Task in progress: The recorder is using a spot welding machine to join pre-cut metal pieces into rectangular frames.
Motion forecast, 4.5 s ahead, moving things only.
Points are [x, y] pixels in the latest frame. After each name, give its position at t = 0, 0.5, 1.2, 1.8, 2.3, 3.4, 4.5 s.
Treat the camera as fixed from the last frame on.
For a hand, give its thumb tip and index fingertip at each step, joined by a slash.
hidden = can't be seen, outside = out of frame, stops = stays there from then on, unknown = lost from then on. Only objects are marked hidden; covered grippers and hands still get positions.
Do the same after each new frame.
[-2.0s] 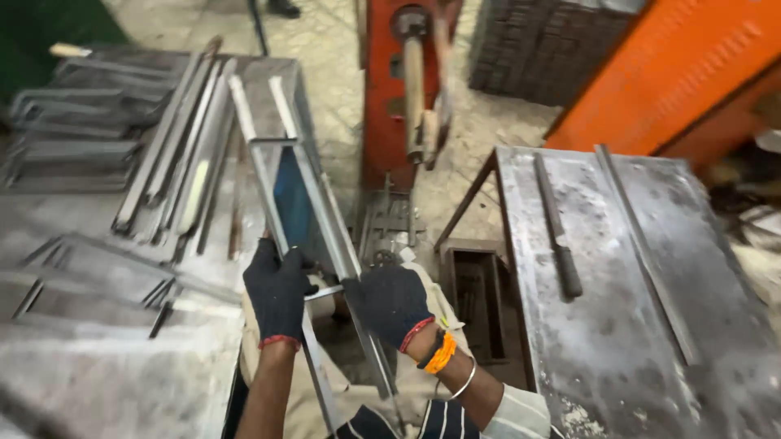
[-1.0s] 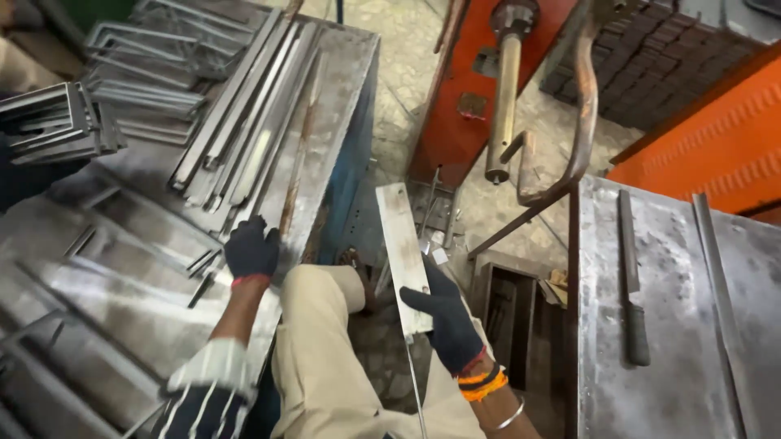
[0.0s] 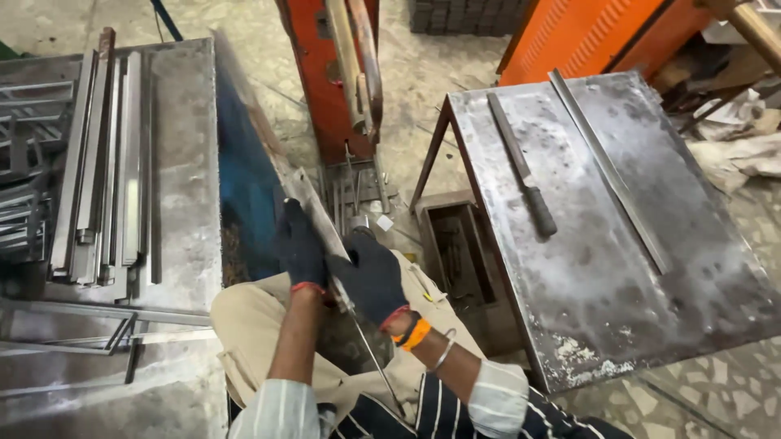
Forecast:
flat metal gauge plate with rod: [317, 226] [313, 157] [268, 231] [252, 265] [276, 254] [301, 247] [395, 205]
long metal strip: [283, 177] [310, 137] [231, 247] [180, 275] [218, 264] [261, 252] [376, 188]
rectangular metal frame with rails: [67, 328] [67, 328] [67, 328] [67, 328] [56, 330] [250, 241] [349, 179]
left hand: [290, 205]/[296, 202] [335, 252]/[339, 245] [236, 207]/[259, 208] [112, 307]/[117, 291] [104, 326]/[118, 316] [184, 185]/[182, 164] [331, 202]/[312, 158]
right hand: [329, 259]/[340, 252] [321, 193]/[333, 178] [316, 278]/[305, 262] [301, 284]/[293, 319] [327, 271]/[321, 307] [333, 288]/[330, 307] [410, 270]/[399, 295]

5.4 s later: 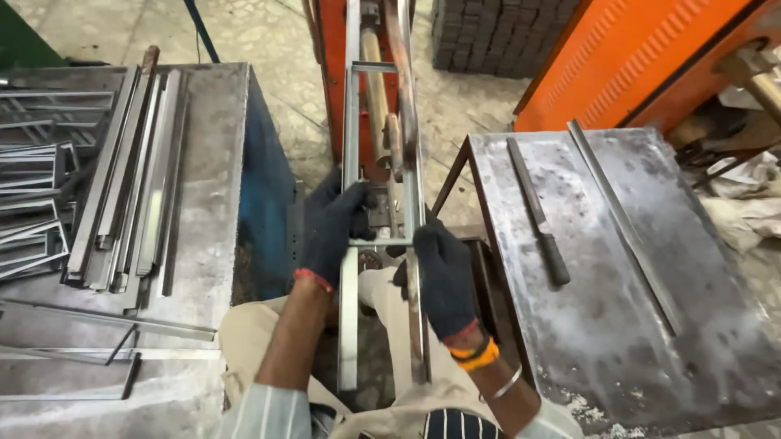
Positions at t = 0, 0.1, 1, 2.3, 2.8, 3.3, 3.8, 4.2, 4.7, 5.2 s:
flat metal gauge plate with rod: [419, 183] hidden hidden [226, 422] [273, 283] [325, 284] [334, 292] [343, 298] [306, 272] [298, 217]
long metal strip: [411, 177] [410, 146] [402, 257] [45, 429] outside hidden hidden hidden hidden hidden
rectangular metal frame with rails: [381, 156] [379, 127] [370, 254] outside outside hidden hidden hidden hidden hidden
long metal strip: [176, 189] [176, 189] [176, 189] [176, 189] [176, 189] [183, 187] [200, 184] [225, 248] [262, 215] [266, 175]
left hand: [361, 185]/[367, 178] [357, 151]/[362, 146] [343, 296]/[350, 284] outside [125, 337]/[124, 342] [207, 276]/[196, 280] [237, 257]/[219, 262] [263, 323]/[242, 307] [283, 250]/[294, 250] [328, 305]/[344, 314]
right hand: [423, 228]/[406, 229] [420, 194]/[409, 188] [397, 359]/[393, 327] [257, 431]/[303, 428] [296, 316]/[287, 285] [339, 308]/[332, 290] [349, 317]/[340, 301] [359, 321]/[351, 307] [310, 293]/[311, 280] [304, 245]/[312, 230]

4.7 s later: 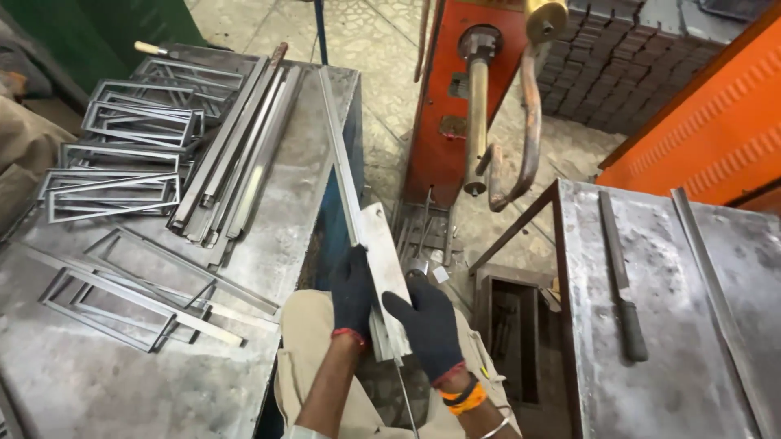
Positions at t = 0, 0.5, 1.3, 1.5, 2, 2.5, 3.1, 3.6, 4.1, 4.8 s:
flat metal gauge plate with rod: [384, 278] [394, 224] [329, 281] [341, 250] [345, 193] [342, 206] [363, 217] [360, 242] [357, 279] [372, 282]
long metal strip: [349, 213] [371, 179] [318, 285] [336, 267] [340, 201] [337, 210] [358, 227] [354, 249] [349, 283] [368, 289]
rectangular metal frame with rails: [150, 268] [150, 268] [150, 268] [150, 268] [150, 268] [150, 268] [150, 268] [150, 268] [150, 268] [153, 290]
bunch of long metal strips: hidden [253, 162] [253, 162] [253, 162] [259, 138] [266, 135] [287, 143] [288, 152] [285, 189] [285, 189]
left hand: [361, 252]/[369, 254] [393, 316]/[405, 329] [297, 244]/[325, 259] [294, 216]/[311, 232] [267, 184]/[251, 170] [270, 190]/[260, 172] [282, 205]/[275, 188] [276, 206]/[256, 190] [205, 284]/[189, 274] [199, 285]/[207, 283]
right hand: [386, 299]/[386, 286] [394, 252]/[403, 239] [357, 320]/[339, 346] [366, 299]/[342, 322] [362, 229]/[340, 248] [370, 252]/[350, 269] [435, 309]/[417, 322] unknown

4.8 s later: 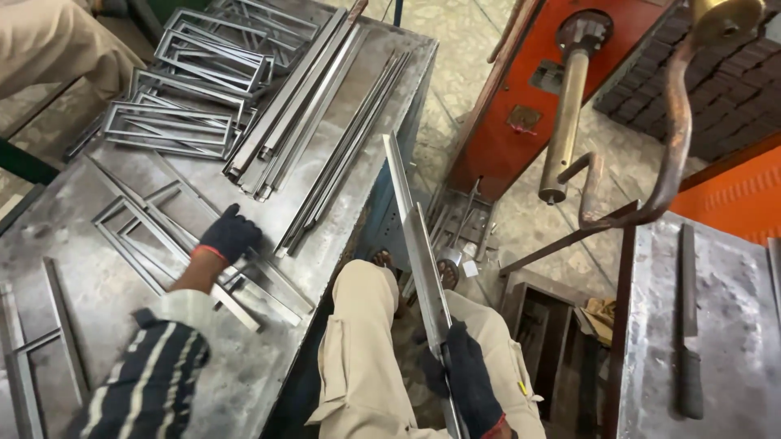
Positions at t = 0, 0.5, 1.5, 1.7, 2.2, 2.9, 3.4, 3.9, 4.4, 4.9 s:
flat metal gauge plate with rod: [427, 276] [432, 263] [537, 293] [575, 356] [620, 306] [635, 262] hidden hidden hidden [518, 274]
long metal strip: [422, 283] [436, 282] [583, 348] [651, 391] [699, 369] [712, 292] [675, 232] [677, 286] [653, 371] [561, 315]
rectangular metal frame with rails: [201, 229] [234, 81] [519, 292] [575, 329] [635, 297] [667, 232] [647, 184] [650, 241] [620, 350] [544, 291]
left hand: [245, 234]/[253, 234] [240, 66]/[235, 66] [472, 244]/[469, 224] [517, 325]/[499, 258] [555, 293]/[553, 237] [564, 255]/[564, 248] [559, 203]/[559, 198] [545, 249]/[549, 238] [494, 340]/[500, 316] [464, 301]/[460, 263]
right hand: [451, 311]/[418, 324] [457, 320]/[431, 321] [543, 376]/[505, 368] [575, 421]/[526, 393] [612, 382]/[558, 373] [624, 319]/[593, 302] [621, 256]/[594, 268] [601, 319]/[590, 293] [540, 427]/[531, 389] [496, 329]/[501, 337]

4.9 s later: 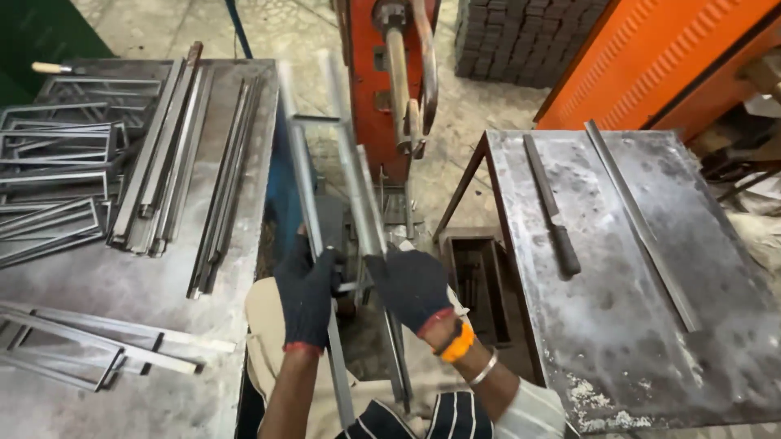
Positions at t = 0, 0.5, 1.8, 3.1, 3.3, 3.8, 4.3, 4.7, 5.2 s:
flat metal gauge plate with rod: [371, 213] [328, 309] [350, 238] [327, 245] [317, 233] [302, 154] [290, 231] [253, 256] [266, 269]
long metal strip: [364, 219] [197, 300] [16, 422] stops
rectangular metal frame with rails: [332, 205] [160, 303] outside stops
long metal strip: hidden hidden [211, 186] [253, 192] [258, 184] [286, 140] [287, 245] [264, 276] [272, 285]
left hand: [331, 253]/[319, 224] [189, 330]/[180, 324] [189, 283]/[184, 284] [282, 222]/[291, 226] [294, 226]/[302, 235] [344, 286]/[334, 266] [277, 220]/[289, 213] [222, 237]/[250, 245] [127, 331]/[129, 326]
right hand: [370, 264]/[382, 270] [349, 328]/[343, 331] [350, 260]/[348, 256] [333, 266]/[328, 246] [320, 256]/[319, 246] [306, 192]/[311, 179] [305, 262]/[312, 245] [295, 289]/[278, 312] [311, 282]/[291, 306]

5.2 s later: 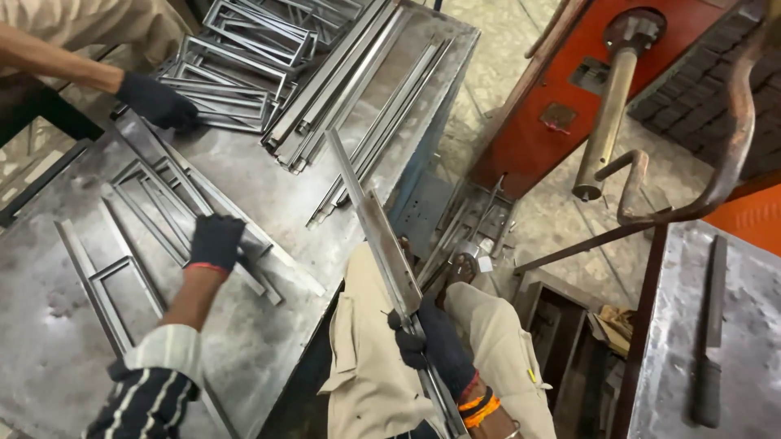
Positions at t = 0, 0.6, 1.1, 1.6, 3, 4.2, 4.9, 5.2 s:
flat metal gauge plate with rod: [392, 256] [419, 247] [442, 245] [471, 254] [626, 346] hidden hidden hidden
long metal strip: [390, 274] [414, 265] [435, 260] [463, 272] [627, 338] [665, 226] [596, 323] [606, 328]
rectangular metal frame with rails: [177, 213] [217, 192] [398, 210] [468, 265] outside [774, 212] [713, 369] [753, 401]
left hand: [239, 235]/[242, 231] [269, 186]/[287, 181] [372, 91]/[371, 95] [397, 127]/[397, 117] [573, 305]/[580, 249] [613, 195]/[615, 188] [514, 335]/[519, 300] [528, 342]/[535, 312]
right hand: [429, 293]/[397, 303] [450, 294]/[413, 318] [458, 311]/[436, 326] [480, 325]/[466, 340] [603, 415]/[571, 421] [657, 265]/[632, 264] [543, 417]/[542, 377] [552, 424]/[541, 388]

